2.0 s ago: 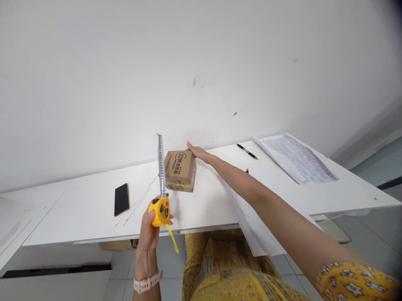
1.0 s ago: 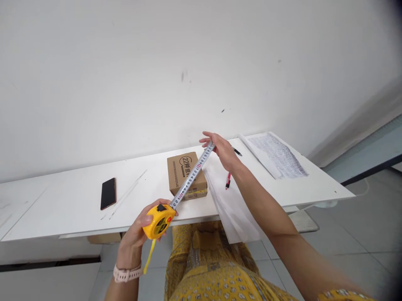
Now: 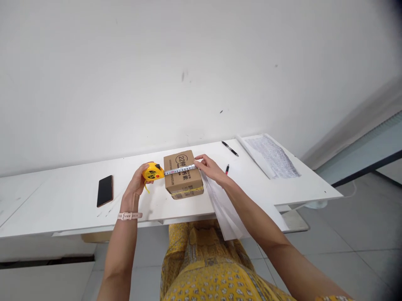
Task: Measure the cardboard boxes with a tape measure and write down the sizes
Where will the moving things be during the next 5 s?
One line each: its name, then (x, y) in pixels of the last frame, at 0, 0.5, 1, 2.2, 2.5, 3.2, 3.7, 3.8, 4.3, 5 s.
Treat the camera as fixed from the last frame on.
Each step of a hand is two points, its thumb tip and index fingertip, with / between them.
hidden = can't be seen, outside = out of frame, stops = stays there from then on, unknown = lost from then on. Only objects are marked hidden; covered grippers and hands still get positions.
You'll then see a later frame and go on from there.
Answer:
small cardboard box: (183, 174) (183, 174) (183, 174) (182, 174) (182, 169) (180, 164) stops
yellow tape measure: (153, 172) (155, 174) (156, 175) (177, 224) (183, 220) (183, 187) (186, 196) stops
left hand: (149, 165)/(154, 164) (152, 168)/(158, 166) (153, 172)/(158, 168) (179, 226)/(178, 208) (181, 220)/(184, 203) (184, 184)/(185, 180) (190, 196)/(185, 183) stops
right hand: (195, 161)/(195, 161) (195, 161)/(194, 160) (194, 162)/(200, 169) (193, 181)/(188, 174) (189, 164)/(184, 162) (186, 149)/(174, 149) stops

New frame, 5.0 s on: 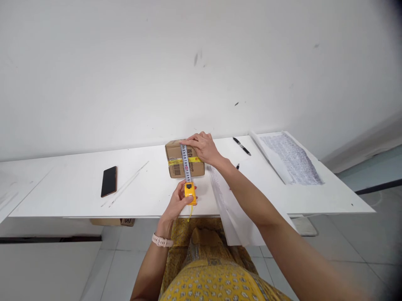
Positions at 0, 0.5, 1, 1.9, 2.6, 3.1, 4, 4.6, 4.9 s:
yellow tape measure: (190, 193) (182, 219) (204, 233) (177, 156) stops
red and black pen: (237, 168) (237, 168) (237, 168) (235, 179) (244, 160) (230, 165) stops
left hand: (194, 195)/(191, 182) (183, 228)/(183, 202) (206, 249)/(206, 213) (181, 161)/(178, 146) (229, 199)/(221, 176) (228, 194)/(219, 176) stops
right hand: (192, 142)/(179, 142) (193, 170)/(181, 168) (239, 193)/(231, 191) (233, 171)/(233, 164) (235, 154)/(231, 161) (217, 162)/(219, 164) (218, 165)/(224, 169) stops

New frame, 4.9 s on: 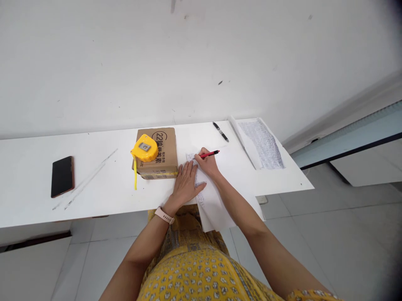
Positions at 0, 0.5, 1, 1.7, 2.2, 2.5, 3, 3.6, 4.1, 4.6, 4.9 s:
yellow tape measure: (145, 149) (145, 149) (145, 149) (145, 149) (145, 149) (145, 149) (145, 149) (155, 166) (171, 200) (150, 211) (162, 220)
red and black pen: (208, 154) (209, 154) (209, 154) (210, 153) (209, 153) (210, 154) (224, 165) (236, 186) stops
left hand: (204, 183)/(197, 166) (204, 183)/(196, 166) (205, 183)/(197, 166) (205, 183)/(197, 166) (204, 183)/(196, 166) (205, 183)/(197, 166) (202, 188)/(202, 175) (160, 172)/(152, 154) (175, 220)/(162, 183) (144, 211)/(160, 199) (156, 218)/(169, 206)
right hand: (196, 156)/(201, 159) (196, 155)/(202, 159) (197, 156)/(203, 158) (198, 156)/(203, 158) (199, 156)/(203, 158) (199, 156)/(204, 158) (220, 158)/(215, 158) (218, 171)/(209, 167) (171, 172)/(179, 174) (153, 119)/(161, 126) (152, 128)/(155, 133)

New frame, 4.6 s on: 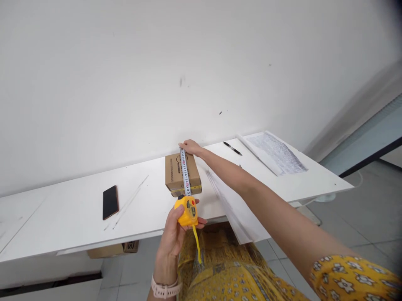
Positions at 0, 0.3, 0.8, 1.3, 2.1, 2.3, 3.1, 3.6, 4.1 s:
small cardboard box: (183, 174) (183, 174) (183, 174) (183, 174) (186, 177) (185, 180) (191, 187) stops
yellow tape measure: (187, 212) (197, 219) (194, 219) (189, 220) (160, 202) (162, 207) (143, 230) (133, 213) (135, 213)
left hand: (184, 204)/(193, 200) (193, 209)/(201, 206) (190, 208)/(199, 205) (187, 209)/(196, 206) (165, 206)/(165, 190) (165, 209)/(164, 192) (141, 230)/(156, 216) (131, 213)/(149, 207) (129, 217)/(151, 207)
right hand: (178, 145)/(184, 148) (177, 151)/(180, 154) (178, 152)/(180, 154) (177, 151)/(181, 155) (196, 170)/(193, 160) (193, 167)/(190, 160) (215, 168)/(204, 165) (203, 180)/(198, 175) (205, 182)/(199, 174)

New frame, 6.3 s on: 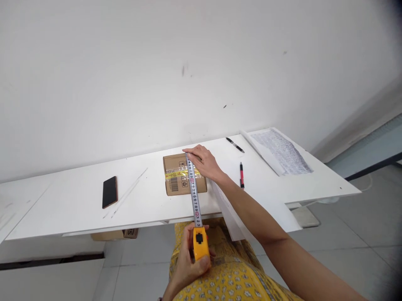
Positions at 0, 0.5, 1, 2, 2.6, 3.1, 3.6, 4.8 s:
small cardboard box: (185, 174) (183, 177) (180, 183) (175, 176) (181, 176) stops
yellow tape measure: (200, 243) (201, 244) (202, 248) (202, 244) (212, 254) (238, 266) (196, 188) (177, 166)
red and black pen: (241, 175) (241, 175) (241, 175) (241, 175) (241, 175) (241, 175) (245, 171) (221, 158)
left hand: (209, 254)/(202, 227) (213, 258)/(203, 230) (210, 257)/(203, 234) (214, 253)/(204, 230) (225, 264)/(213, 240) (254, 297)/(229, 223) (206, 195)/(193, 171) (229, 191)/(222, 176)
right hand: (188, 153)/(182, 151) (190, 156)/(182, 154) (199, 170)/(189, 167) (204, 165)/(193, 161) (226, 184)/(218, 179) (259, 202)/(256, 197) (239, 172)/(247, 168) (218, 153)/(215, 159)

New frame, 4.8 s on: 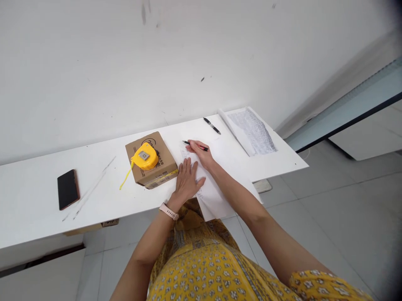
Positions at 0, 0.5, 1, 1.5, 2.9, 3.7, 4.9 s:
red and black pen: (196, 145) (202, 146) (200, 148) (200, 148) (201, 148) (201, 148) (213, 160)
left hand: (203, 178)/(197, 163) (204, 177)/(195, 162) (204, 177)/(194, 161) (204, 177)/(194, 160) (204, 177)/(195, 161) (204, 178)/(195, 162) (184, 182)/(186, 175)
right hand: (192, 140)/(190, 145) (190, 149)/(193, 152) (190, 152)/(194, 155) (190, 153)/(194, 155) (192, 152)/(195, 154) (192, 152)/(195, 154) (217, 158)/(208, 152)

